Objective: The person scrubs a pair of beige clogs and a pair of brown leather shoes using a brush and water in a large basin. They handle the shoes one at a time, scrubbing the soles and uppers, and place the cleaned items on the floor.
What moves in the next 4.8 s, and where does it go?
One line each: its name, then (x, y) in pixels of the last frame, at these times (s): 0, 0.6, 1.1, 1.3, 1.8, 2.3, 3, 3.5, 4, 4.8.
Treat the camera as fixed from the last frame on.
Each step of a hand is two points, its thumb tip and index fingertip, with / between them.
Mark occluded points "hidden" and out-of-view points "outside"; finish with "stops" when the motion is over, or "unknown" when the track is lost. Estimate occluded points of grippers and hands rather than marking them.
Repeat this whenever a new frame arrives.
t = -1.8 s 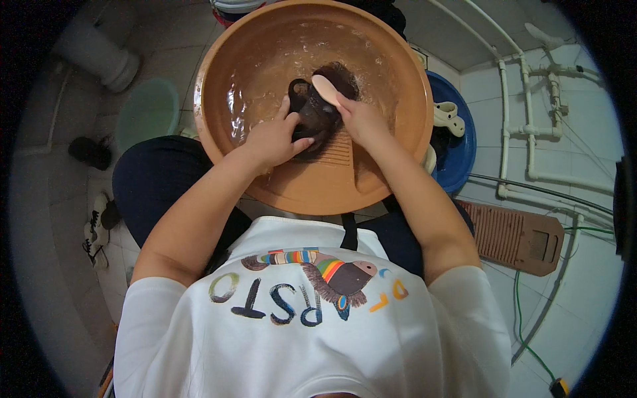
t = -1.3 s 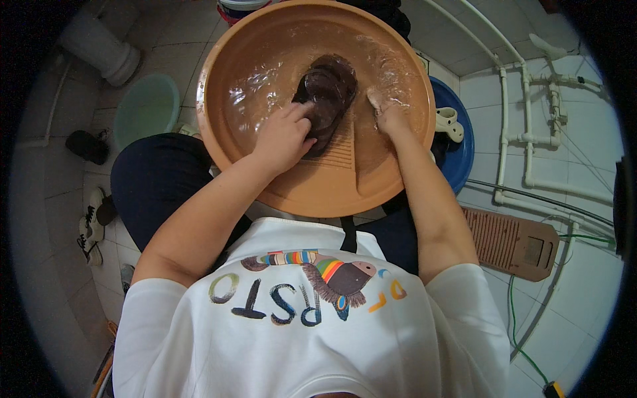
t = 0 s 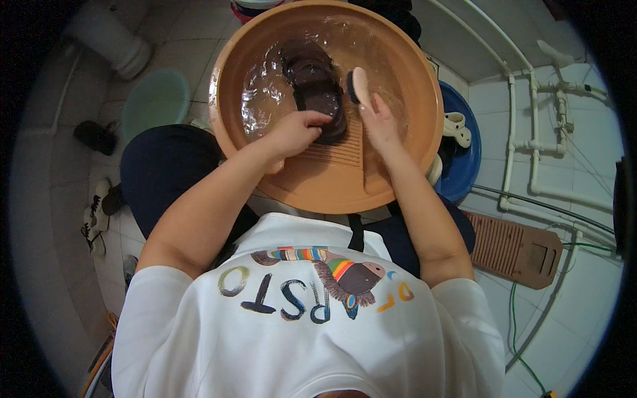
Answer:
brown leather sandal: (315, 90) (298, 89) (298, 89) (298, 89) (298, 89) (298, 89) (298, 89) (298, 89) (314, 90) (305, 128)
pale pink scrub brush: (359, 88) (353, 91) (363, 87) (361, 84) (364, 84) (361, 85) (364, 85) (355, 96) (383, 97) (331, 115)
white sneaker with black laces: hidden (182, 250) (182, 250) (175, 251) (127, 242) (118, 231) (137, 238) stops
left hand: (320, 131)/(328, 122) (120, 125)/(124, 113) (200, 259)/(180, 261) (198, 262)/(183, 258) (130, 245)/(123, 252) (147, 247)/(129, 250) (205, 255)/(203, 253) (164, 131)/(168, 113) (317, 139)/(311, 119) (313, 106)/(298, 81)
right hand: (360, 107)/(373, 95) (344, 110)/(358, 96) (358, 107)/(362, 96) (359, 105)/(364, 95) (364, 102)/(367, 93) (360, 104)/(364, 93) (363, 104)/(365, 93) (354, 118)/(360, 105) (383, 115)/(383, 104) (348, 136)/(343, 123)

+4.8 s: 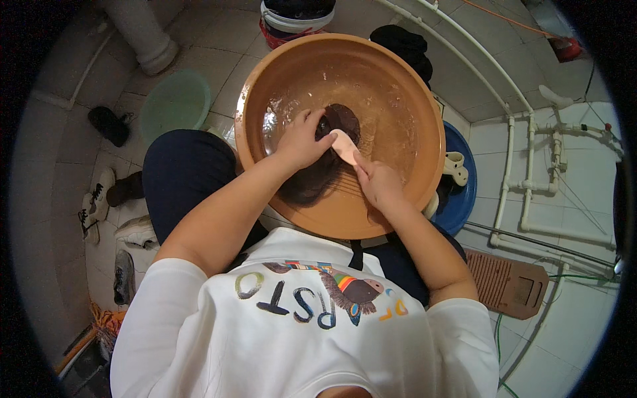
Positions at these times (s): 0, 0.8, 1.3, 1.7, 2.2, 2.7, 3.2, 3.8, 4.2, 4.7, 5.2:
brown leather sandal: (320, 156) (323, 168) (331, 171) (331, 172) (332, 172) (314, 165) stops
pale pink scrub brush: (345, 147) (382, 140) (371, 140) (367, 137) (372, 144) (360, 113) (377, 111) (387, 114) (379, 115) (380, 112) (367, 124)
left hand: (331, 138)/(320, 112) (332, 165)/(337, 151) (339, 170)/(341, 156) (341, 169)/(343, 156) (344, 169)/(346, 155) (300, 110)/(297, 92) (171, 243)/(169, 243) (164, 220)/(163, 222) (159, 220)/(159, 221) (163, 228)/(156, 224) (262, 113)/(257, 81)
right hand: (359, 169)/(355, 156) (391, 158)/(388, 149) (383, 150)/(376, 140) (385, 148)/(378, 138) (388, 155)/(381, 145) (370, 128)/(367, 118) (385, 130)/(384, 122) (392, 133)/(391, 124) (385, 138)/(387, 129) (388, 133)/(388, 123) (372, 143)/(374, 133)

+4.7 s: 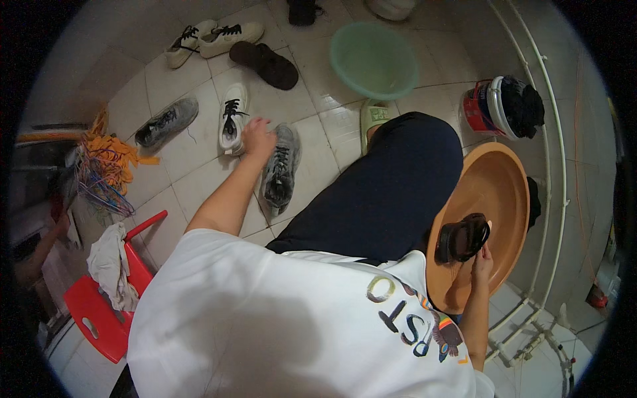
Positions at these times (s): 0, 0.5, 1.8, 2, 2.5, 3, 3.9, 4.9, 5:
brown leather sandal: (462, 239) (462, 239) (453, 238) (455, 237) (466, 232) (457, 229) (465, 228) (479, 224) (479, 230)
pale pink scrub brush: (488, 231) (482, 234) (474, 252) (481, 227) (483, 244) (468, 229) (497, 242) (476, 243) (482, 241)
left hand: (271, 130)/(268, 120) (521, 227)/(531, 206) (458, 250)/(461, 229) (458, 250)/(462, 229) (454, 253)/(476, 224) (451, 248)/(462, 221) (470, 235)/(465, 225) (485, 221)/(480, 223) (486, 225)/(480, 227)
right hand: (480, 247)/(483, 240) (474, 248)/(478, 242) (473, 265)/(474, 256) (475, 242)/(477, 235) (475, 253)/(477, 248) (464, 247)/(465, 239) (484, 256)/(491, 247) (472, 251)/(475, 248) (476, 249)/(479, 246)

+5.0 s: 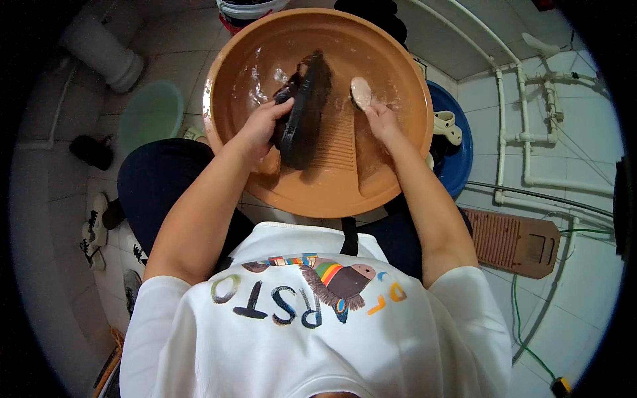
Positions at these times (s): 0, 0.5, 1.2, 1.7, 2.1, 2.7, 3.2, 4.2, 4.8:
brown leather sandal: (304, 109) (310, 123) (304, 113) (306, 116) (313, 127) (314, 132) (308, 133) (309, 107) (309, 105)
pale pink scrub brush: (361, 94) (331, 84) (348, 90) (310, 102) (370, 96) (353, 88) (316, 96) (319, 108) (340, 150)
left hand: (294, 102)/(302, 106) (299, 109)/(306, 110) (281, 105)/(278, 102) (280, 102)/(284, 109) (303, 121)/(298, 108) (302, 127)/(297, 114) (299, 126)/(295, 116) (299, 111)/(286, 102) (294, 111)/(285, 99)
right hand: (363, 108)/(368, 100) (339, 110)/(340, 94) (354, 111)/(356, 103) (326, 120)/(325, 106) (372, 107)/(375, 103) (354, 97)/(354, 91) (329, 116)/(327, 105) (336, 127)/(333, 112) (363, 163)/(351, 148)

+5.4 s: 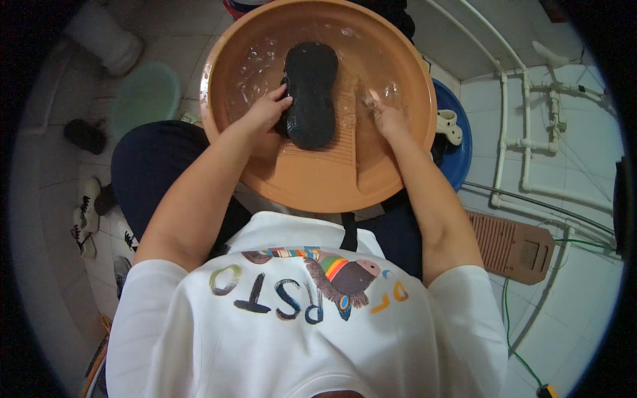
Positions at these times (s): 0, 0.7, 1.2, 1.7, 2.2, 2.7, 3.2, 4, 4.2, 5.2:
brown leather sandal: (311, 96) (317, 81) (308, 105) (313, 104) (307, 106) (309, 108) (312, 108) (313, 111) (314, 110) (328, 95)
pale pink scrub brush: (373, 99) (375, 96) (334, 93) (352, 81) (345, 83) (347, 80) (369, 84) (357, 77) (335, 91) (333, 73)
left hand: (292, 98)/(289, 86) (307, 122)/(310, 63) (313, 147)/(328, 112) (314, 145)/(333, 117) (311, 143)/(331, 120) (310, 143)/(328, 119) (313, 146)/(329, 117) (286, 118)/(280, 118) (285, 114)/(286, 107) (313, 123)/(302, 94)
right hand: (376, 109)/(377, 104) (373, 112)/(375, 106) (345, 110)/(344, 100) (361, 98)/(361, 91) (355, 101)/(355, 89) (358, 93)/(358, 90) (374, 100)/(373, 95) (364, 96)/(365, 87) (348, 111)/(346, 98) (351, 96)/(349, 85)

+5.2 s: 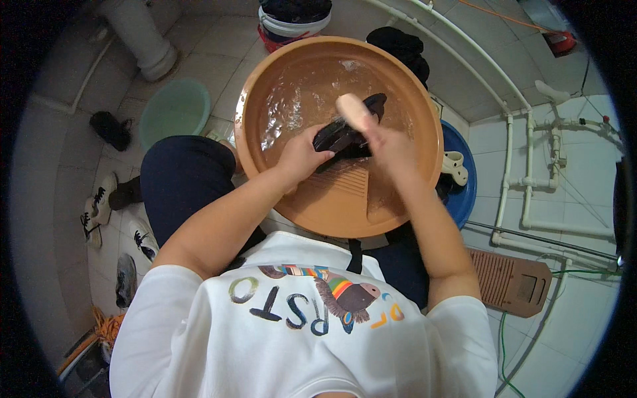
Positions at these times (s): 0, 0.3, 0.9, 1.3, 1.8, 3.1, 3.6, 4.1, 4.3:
brown leather sandal: (348, 132) (349, 129) (352, 130) (340, 130) (344, 132) (348, 115) stops
pale pink scrub brush: (354, 112) (339, 121) (390, 97) (388, 134) (368, 107) (391, 107) (399, 111) stops
white sneaker with black laces: hidden (150, 306) (150, 306) (150, 306) (150, 306) (150, 306) (150, 306) (160, 302) (123, 283)
left hand: (333, 155)/(326, 128) (328, 151)/(325, 130) (324, 151)/(327, 131) (313, 154)/(310, 134) (320, 159)/(324, 131) (193, 112)/(187, 92) (199, 263)/(188, 259) (187, 299)/(184, 301) (152, 278)/(147, 280)
right hand: (368, 135)/(367, 125) (354, 144)/(351, 130) (394, 112)/(396, 105) (386, 144)/(388, 142) (373, 122)/(375, 108) (368, 116)/(393, 111) (384, 117)/(384, 120) (384, 116)/(385, 120) (389, 118)/(390, 123)

